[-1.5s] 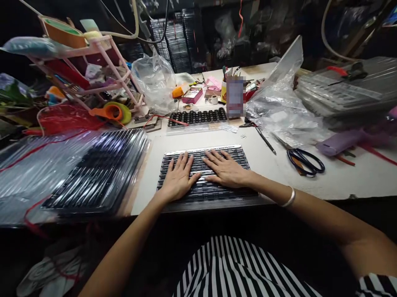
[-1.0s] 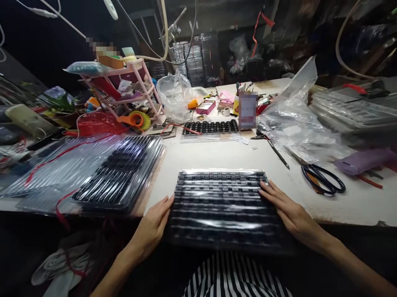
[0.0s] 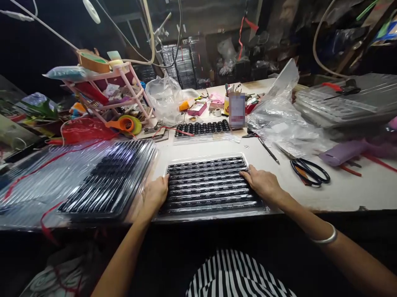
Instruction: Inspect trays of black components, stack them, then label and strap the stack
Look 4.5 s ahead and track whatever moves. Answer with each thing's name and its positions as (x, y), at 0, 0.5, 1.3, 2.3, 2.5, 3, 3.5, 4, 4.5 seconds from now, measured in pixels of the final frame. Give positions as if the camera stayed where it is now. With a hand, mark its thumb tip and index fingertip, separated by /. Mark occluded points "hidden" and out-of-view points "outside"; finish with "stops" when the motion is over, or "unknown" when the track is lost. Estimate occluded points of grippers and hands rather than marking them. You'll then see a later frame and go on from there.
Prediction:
clear ribbed plastic tray cover: (210, 182) (210, 183) (213, 180) (209, 154) (206, 137) (207, 128) (257, 128) (253, 122) (241, 120)
left hand: (168, 176)/(165, 183) (171, 185)/(169, 174) (160, 192)/(165, 182) (157, 162)/(160, 166) (155, 162)/(158, 165) (148, 155)/(159, 157) (173, 164)/(175, 164) stops
right hand: (243, 172)/(248, 172) (220, 185)/(215, 174) (249, 163)/(250, 151) (275, 150)/(267, 146) (278, 144)/(264, 141) (261, 147)/(256, 143) (286, 165)/(284, 159) (285, 163)/(284, 159) (284, 162)/(282, 158)

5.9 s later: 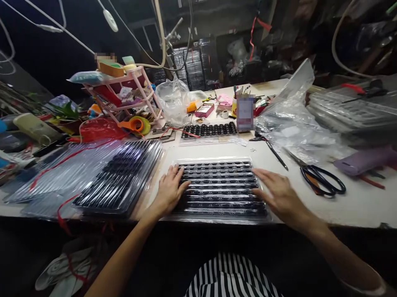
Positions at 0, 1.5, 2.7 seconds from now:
clear tray of black components: (217, 189) (235, 199) (212, 190)
clear ribbed plastic tray cover: (217, 186) (235, 192) hidden
left hand: (188, 182)/(184, 169) (166, 197)/(172, 186) (193, 180)/(189, 166)

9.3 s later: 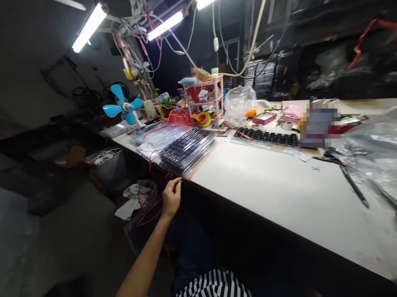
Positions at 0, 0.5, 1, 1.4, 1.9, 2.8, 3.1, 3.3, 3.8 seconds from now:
clear tray of black components: (188, 148) (183, 147) (177, 159) (217, 174) (252, 180) stops
clear ribbed plastic tray cover: (188, 147) (184, 146) (177, 157) (217, 171) (252, 177) (178, 140) (181, 136) (185, 136) (185, 136)
left hand: (181, 182)/(182, 178) (186, 163)/(181, 154) unknown
right hand: (280, 261)/(276, 250) (205, 178)/(201, 178) (204, 141)/(206, 146) (257, 177)/(258, 179) (297, 199)/(303, 189) (322, 206)/(320, 196) (311, 203)/(308, 192) (310, 204)/(309, 194) (309, 197)/(308, 193)

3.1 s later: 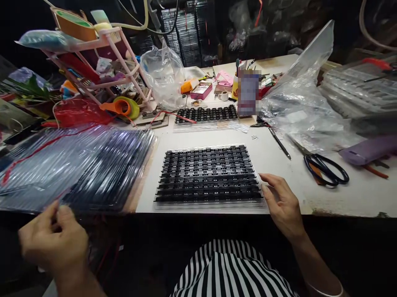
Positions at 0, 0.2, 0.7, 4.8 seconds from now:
clear tray of black components: (208, 175) (208, 175) (209, 177) (219, 189)
clear ribbed plastic tray cover: (78, 167) (85, 163) stops
left hand: (76, 206)/(69, 193) (137, 195)/(137, 186) (151, 191)/(151, 182) (167, 187)/(166, 172)
right hand: (265, 187)/(260, 175) (263, 185)/(259, 174) (261, 178)/(258, 171) (270, 182)/(271, 179)

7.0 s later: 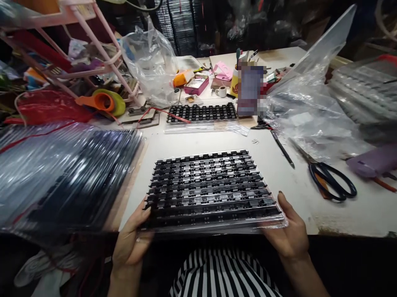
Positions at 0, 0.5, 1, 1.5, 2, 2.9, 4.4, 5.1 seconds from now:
clear tray of black components: (210, 190) (208, 190) (203, 184) (208, 182) (205, 181) (201, 179) (203, 177) (199, 179)
left hand: (151, 207)/(151, 189) (153, 206)/(152, 188) (141, 213)/(138, 194) (150, 212)/(146, 191) (137, 213)/(142, 201) (134, 210)/(139, 190) (137, 211)/(146, 192) (135, 209)/(146, 194)
right hand: (276, 192)/(262, 183) (271, 192)/(267, 184) (274, 193)/(263, 179) (274, 191)/(265, 180) (272, 199)/(264, 184) (273, 196)/(259, 184) (276, 199)/(260, 195) (275, 201)/(260, 202)

